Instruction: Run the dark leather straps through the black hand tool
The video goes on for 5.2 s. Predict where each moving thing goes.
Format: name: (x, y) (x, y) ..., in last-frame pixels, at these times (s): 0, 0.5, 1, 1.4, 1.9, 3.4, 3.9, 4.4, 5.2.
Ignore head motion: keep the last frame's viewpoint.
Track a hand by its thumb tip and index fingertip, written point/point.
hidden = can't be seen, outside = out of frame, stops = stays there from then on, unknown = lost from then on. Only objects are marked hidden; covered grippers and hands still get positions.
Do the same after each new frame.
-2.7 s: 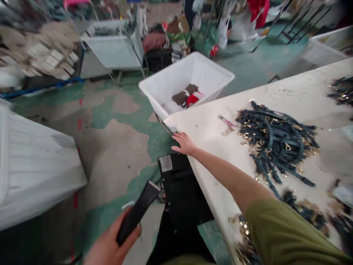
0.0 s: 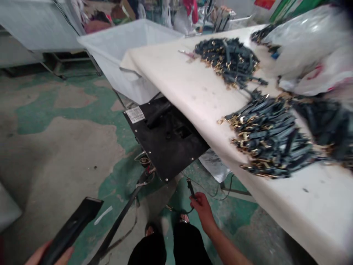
bundle of dark leather straps: (268, 136) (268, 136) (268, 136) (268, 136) (268, 136) (261, 103) (261, 106) (267, 104) (280, 103)
dark leather strap with gold clasps: (191, 200) (352, 238) (338, 193) (306, 172) outside (261, 146) stops

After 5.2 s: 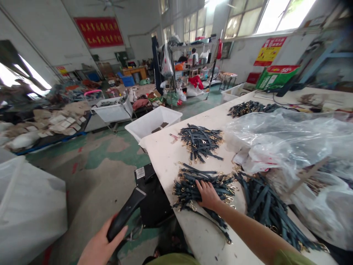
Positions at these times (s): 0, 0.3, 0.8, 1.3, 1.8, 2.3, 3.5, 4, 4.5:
black hand tool: (126, 213) (121, 221) (122, 222) (138, 230) (135, 229) (136, 226) (104, 203) (110, 190) (127, 205)
bundle of dark leather straps: (203, 188) (203, 186) (203, 181) (205, 190) (205, 193) (204, 191) hidden hidden (206, 174)
dark leather strap with gold clasps: (207, 218) (207, 218) (207, 218) (207, 218) (201, 227) hidden hidden hidden hidden
left hand: (123, 226)/(119, 216) (117, 233)/(114, 221) (118, 240)/(115, 227) (133, 249)/(131, 231) (130, 246)/(128, 229) (132, 242)/(130, 225) (97, 212)/(100, 204) (102, 198)/(106, 190) (122, 214)/(122, 204)
right hand: (198, 202)/(197, 180) (199, 194)/(199, 172) (196, 188)/(200, 173) (198, 197)/(200, 177) (196, 229)/(192, 206) (199, 205)/(203, 178) unknown

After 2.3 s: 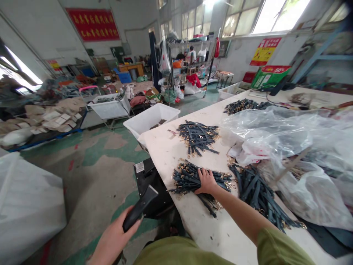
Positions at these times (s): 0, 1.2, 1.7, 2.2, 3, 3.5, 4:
black hand tool: (140, 208) (108, 191) (113, 179) (130, 191) (169, 204) (181, 197) (174, 196)
bundle of dark leather straps: (201, 180) hidden hidden (203, 166) stops
dark leather strap with gold clasps: hidden hidden hidden (201, 184) (203, 199) stops
left hand: (137, 220)/(134, 208) (102, 197)/(105, 191) (107, 185)/(109, 179) (126, 198)/(126, 191) (167, 213)/(165, 205) (180, 203)/(176, 197) (173, 203)/(170, 197)

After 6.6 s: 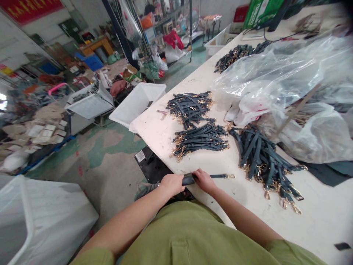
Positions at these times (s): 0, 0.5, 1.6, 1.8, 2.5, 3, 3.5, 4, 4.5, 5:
black hand tool: (186, 180) (176, 179) (165, 180) (164, 179) (165, 181) (168, 183) (179, 171) (183, 166) (178, 166) (169, 176)
bundle of dark leather straps: (200, 139) (200, 139) (198, 137) (197, 131) stops
dark leather strap with gold clasps: (211, 176) (209, 178) (216, 185) stops
dark leather strap with gold clasps: hidden hidden hidden hidden (202, 145) (206, 161) (207, 164) (208, 164) (207, 164) (206, 168)
left hand: (183, 186)/(180, 181) (174, 186)/(171, 182) (163, 189)/(161, 180) (162, 187)/(160, 180) (163, 190)/(161, 182) (166, 193)/(164, 187) (180, 177)/(177, 173) (184, 171)/(180, 167) (177, 172)/(174, 168) (167, 182)/(165, 178)
right hand: (195, 178)/(192, 175) (195, 179)/(192, 175) (187, 148)/(190, 136) (187, 141)/(190, 131) (200, 149)/(197, 149) (201, 159)/(200, 159) (196, 164)/(194, 164) (197, 164)/(194, 164) (196, 163)/(194, 163) (193, 169)/(193, 168)

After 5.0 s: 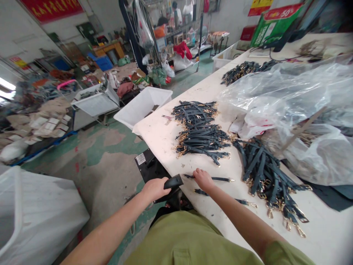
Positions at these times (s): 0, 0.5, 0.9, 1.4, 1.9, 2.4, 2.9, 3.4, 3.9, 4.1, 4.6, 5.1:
black hand tool: (172, 183) (185, 181) (179, 180) (180, 178) (171, 178) (173, 183) (188, 177) (183, 180) (175, 177) (174, 184) (185, 182) (193, 178)
dark leather strap with gold clasps: (208, 178) (213, 186) (212, 185) (213, 184) (211, 188) stops
dark leather strap with gold clasps: hidden hidden hidden hidden (203, 150) (206, 172) (207, 169) (205, 168) (202, 169) (206, 177) (210, 176) (212, 174)
left hand: (170, 189)/(168, 185) (184, 187)/(181, 182) (181, 186)/(177, 182) (178, 185)/(176, 180) (169, 185)/(167, 181) (173, 190)/(169, 186) (190, 182)/(185, 178) (182, 187)/(178, 183) (175, 184)/(172, 179) (172, 191)/(169, 186) (188, 187)/(183, 183) (192, 185)/(186, 180)
right hand: (196, 177)/(196, 176) (199, 182)/(196, 180) (199, 182)/(197, 180) (200, 183)/(196, 182) (198, 151)/(197, 149) (200, 174)/(198, 174) (199, 171)/(198, 171) (199, 170)/(198, 171) (199, 174)/(198, 173) (200, 177)/(199, 176) stops

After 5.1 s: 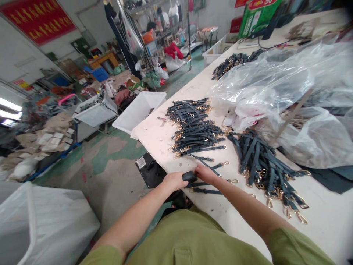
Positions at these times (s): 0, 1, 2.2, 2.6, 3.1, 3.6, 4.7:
black hand tool: (187, 177) (167, 181) (176, 174) (172, 181) (176, 179) (165, 180) (173, 173)
dark leather strap with gold clasps: (207, 171) (213, 177) stops
dark leather strap with gold clasps: hidden (200, 157) (209, 176) (210, 180) stops
dark leather strap with gold clasps: hidden hidden (195, 158) (195, 158) (195, 158) (194, 159) (206, 170)
left hand: (186, 183)/(181, 179) (165, 189)/(163, 185) (177, 179)/(174, 176) (172, 186)/(170, 182) (174, 185)/(173, 181) (164, 187)/(161, 184) (173, 179)/(171, 175)
right hand: (197, 174)/(196, 174) (197, 157)/(197, 156) (193, 173)/(194, 172) (193, 180)/(192, 178) (196, 180)/(194, 178) (189, 159)/(186, 158) (197, 171)/(197, 171)

